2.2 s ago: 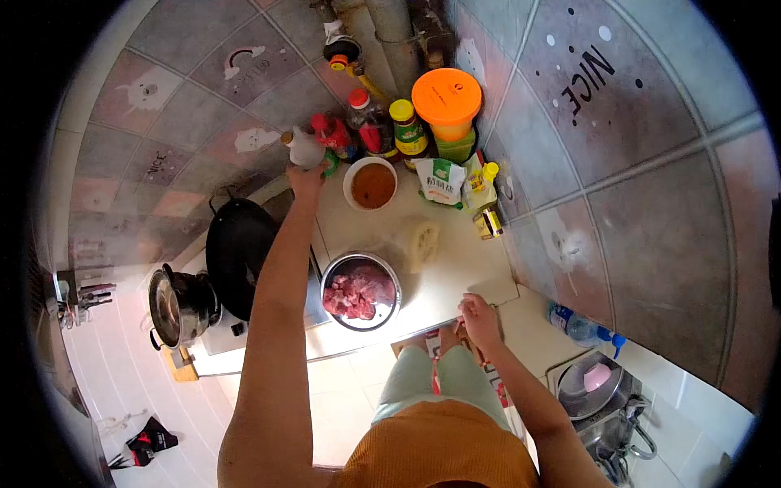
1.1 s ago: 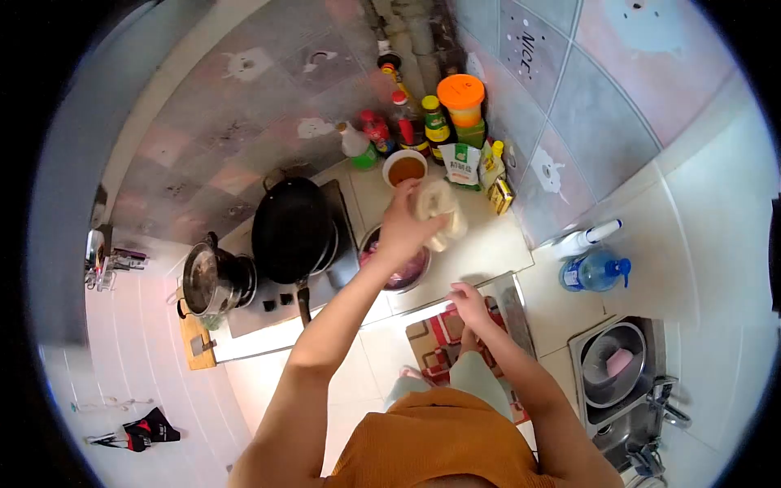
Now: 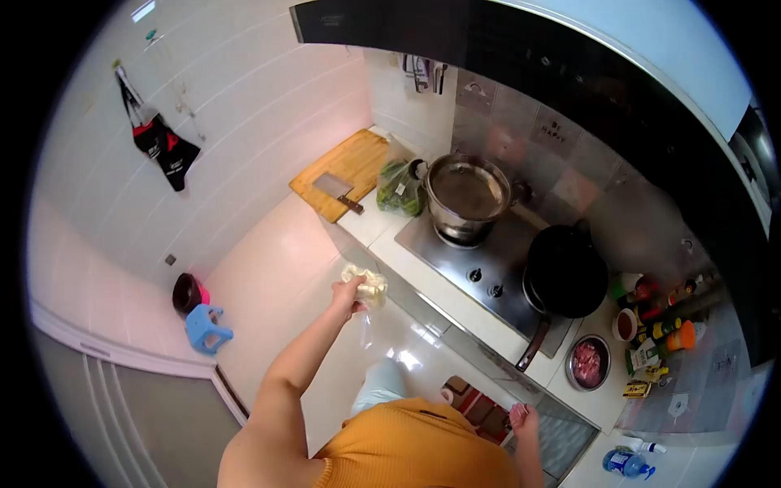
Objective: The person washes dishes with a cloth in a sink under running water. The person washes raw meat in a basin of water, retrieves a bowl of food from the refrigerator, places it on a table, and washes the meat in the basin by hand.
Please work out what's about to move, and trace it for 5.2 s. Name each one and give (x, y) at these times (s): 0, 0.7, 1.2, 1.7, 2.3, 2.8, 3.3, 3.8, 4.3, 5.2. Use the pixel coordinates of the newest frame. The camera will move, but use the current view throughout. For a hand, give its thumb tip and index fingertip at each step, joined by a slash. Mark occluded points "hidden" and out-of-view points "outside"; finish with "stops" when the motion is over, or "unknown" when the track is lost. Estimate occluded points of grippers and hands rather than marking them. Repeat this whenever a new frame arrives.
crumpled yellowish plastic bag: (365, 287) (360, 187) hidden hidden hidden hidden hidden hidden hidden hidden
left hand: (365, 278)/(351, 282) (367, 175)/(364, 180) (415, 284)/(422, 267) (501, 483)/(518, 482) outside outside outside outside outside outside
right hand: (529, 405)/(524, 406) (428, 473)/(425, 468) outside outside outside unknown

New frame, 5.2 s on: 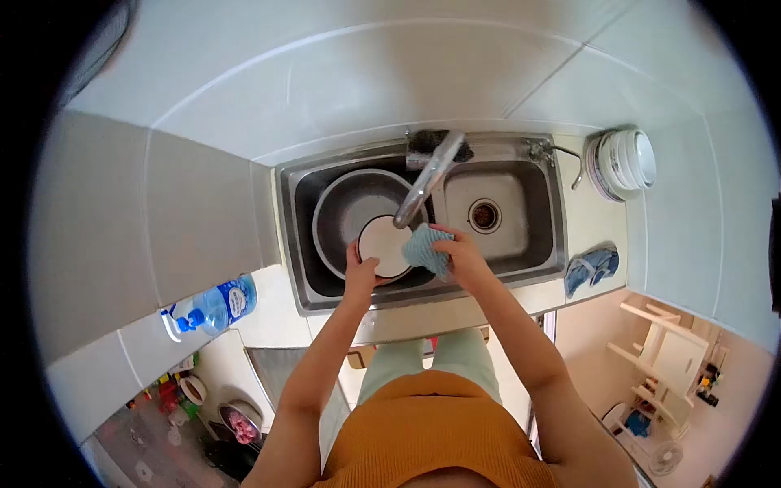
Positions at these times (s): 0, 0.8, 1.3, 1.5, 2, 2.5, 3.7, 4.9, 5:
pink bowl with white interior: (386, 246) (379, 243) (380, 228) (387, 213) (393, 219) (397, 224) (380, 229) (408, 224) (400, 215)
teal striped dishcloth: (427, 248) (383, 248) (384, 234) (386, 211) (399, 223) (393, 231) hidden (402, 238) (402, 235)
left hand: (376, 255)/(364, 240) (351, 241)/(364, 240) (362, 227)/(353, 212) (395, 234)/(398, 218) (414, 252)/(415, 237) (396, 255)/(398, 242) (368, 205)/(389, 209) (398, 251)/(401, 238) (416, 252)/(414, 247)
right hand: (435, 243)/(428, 230) (397, 139)/(409, 146) (395, 216)/(390, 220) (407, 214)/(405, 205) (412, 218)/(414, 210) (412, 228)/(412, 217) (388, 243)/(386, 231) (424, 219)/(426, 211) (420, 220)/(416, 213)

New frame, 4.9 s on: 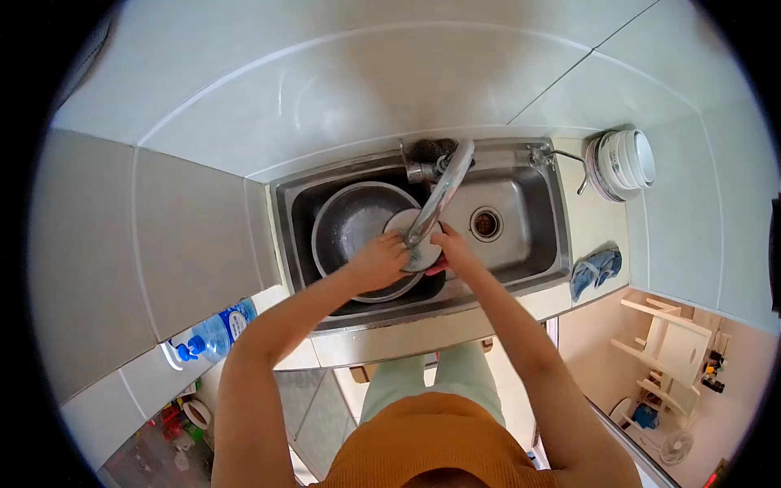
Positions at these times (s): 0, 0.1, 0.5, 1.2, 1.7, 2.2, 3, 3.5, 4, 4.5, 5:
pink bowl with white interior: (414, 239) (403, 229) (404, 243) (389, 238) (386, 225) (400, 263) (387, 251) (489, 245) (628, 235) (666, 161) (639, 160)
teal striped dishcloth: (408, 254) (408, 251) (409, 239) (432, 267) hidden hidden hidden hidden hidden (539, 147) (539, 147)
left hand: (404, 267)/(407, 254) (423, 267)/(420, 262) (411, 271)/(416, 249) (420, 244)/(407, 223) (357, 226)/(379, 224) (385, 265)/(383, 261) (373, 241)/(376, 236) (408, 234)/(414, 240) (549, 151)/(554, 132) (537, 183)/(544, 165) (406, 319)/(388, 303)
right hand: (430, 233)/(430, 224) (424, 234)/(419, 225) (423, 241)/(425, 226) (402, 252)/(398, 236) (382, 258)/(380, 248) (395, 178)/(413, 151) (404, 262)/(404, 232) (501, 253)/(498, 230) (630, 254)/(636, 240) (662, 175)/(658, 174) (654, 167)/(646, 161)

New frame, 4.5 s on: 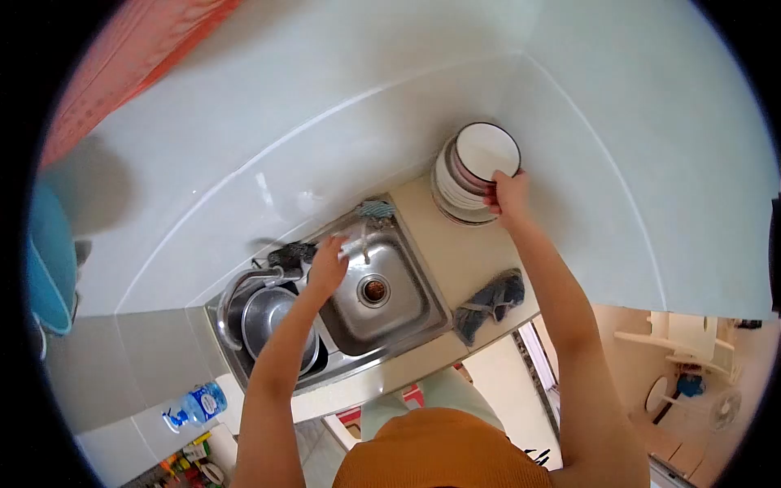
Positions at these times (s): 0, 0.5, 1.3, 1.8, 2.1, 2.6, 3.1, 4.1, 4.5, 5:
small steel bowl: outside outside outside outside (228, 479) (237, 411) (308, 337) (376, 295) (366, 295) (366, 295)
piece of raw meat: outside outside outside outside (230, 479) (238, 411) (295, 338) (358, 291) stops
left hand: (345, 260)/(346, 241) (271, 391)/(261, 381) outside outside outside/(242, 487) (246, 432)/(243, 423) (301, 363)/(299, 351) (362, 313)/(362, 305) (353, 304)/(341, 299) (374, 294)/(359, 291)
right hand: (495, 175)/(499, 173) (510, 160)/(502, 157) (331, 374)/(331, 378) (330, 379)/(333, 382) (310, 394)/(315, 383) (274, 368)/(276, 364) (306, 356)/(309, 316) (369, 300)/(379, 283) (368, 304)/(380, 288) (384, 308)/(387, 298)

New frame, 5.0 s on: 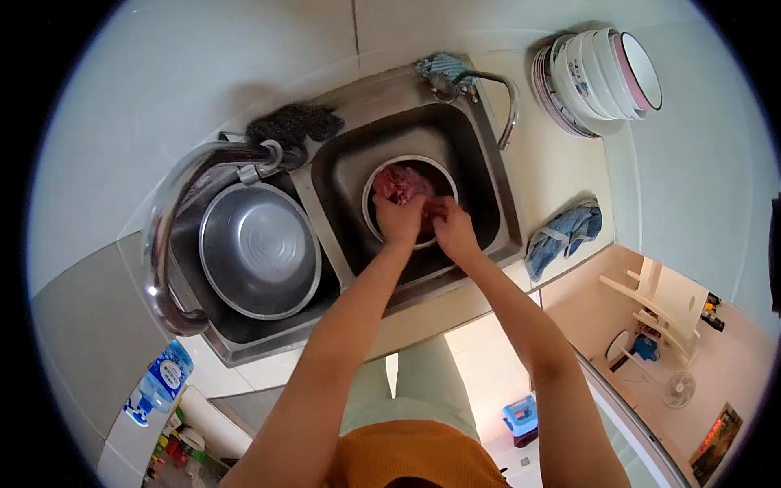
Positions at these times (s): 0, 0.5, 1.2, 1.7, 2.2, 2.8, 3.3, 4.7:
small steel bowl: (410, 201) (410, 201) (410, 201) (410, 201) (410, 201) (410, 201) (409, 202) (414, 172)
piece of raw meat: (404, 192) (422, 208) (411, 204) (409, 203) (410, 203) (397, 211) (258, 251) (262, 256)
left hand: (421, 198)/(389, 190) (405, 201)/(409, 194) (381, 189)/(391, 202) (409, 188)/(399, 191) (413, 192)/(388, 199) (397, 233)/(367, 200) (254, 250)/(248, 251) (361, 206)/(349, 163)
right hand: (434, 220)/(436, 204) (427, 199)/(440, 187) (402, 198)/(416, 177) (424, 188)/(423, 182) (422, 180)/(419, 191) (428, 174)/(413, 178) (447, 201)/(453, 190) (483, 196)/(487, 191)

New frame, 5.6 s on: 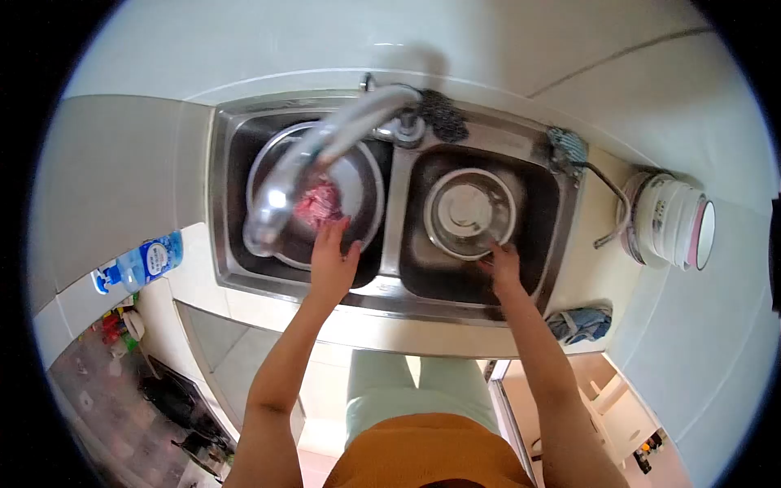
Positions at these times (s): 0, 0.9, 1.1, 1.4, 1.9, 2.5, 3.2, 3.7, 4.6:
left hand: (357, 242)/(347, 219) (293, 182)/(300, 189) (294, 177)/(300, 179) (317, 181)/(315, 192) (313, 192)/(315, 195) (319, 186)/(317, 187) (314, 186)/(315, 192) (312, 189)/(313, 191) (307, 187)/(313, 189)
right hand: (490, 242)/(495, 240) (355, 178)/(364, 185) (351, 182)/(354, 192) (354, 188)/(359, 199) (327, 189)/(326, 189) (322, 194)/(321, 198) (331, 181)/(371, 167) (314, 182)/(341, 168) (319, 180)/(339, 176)

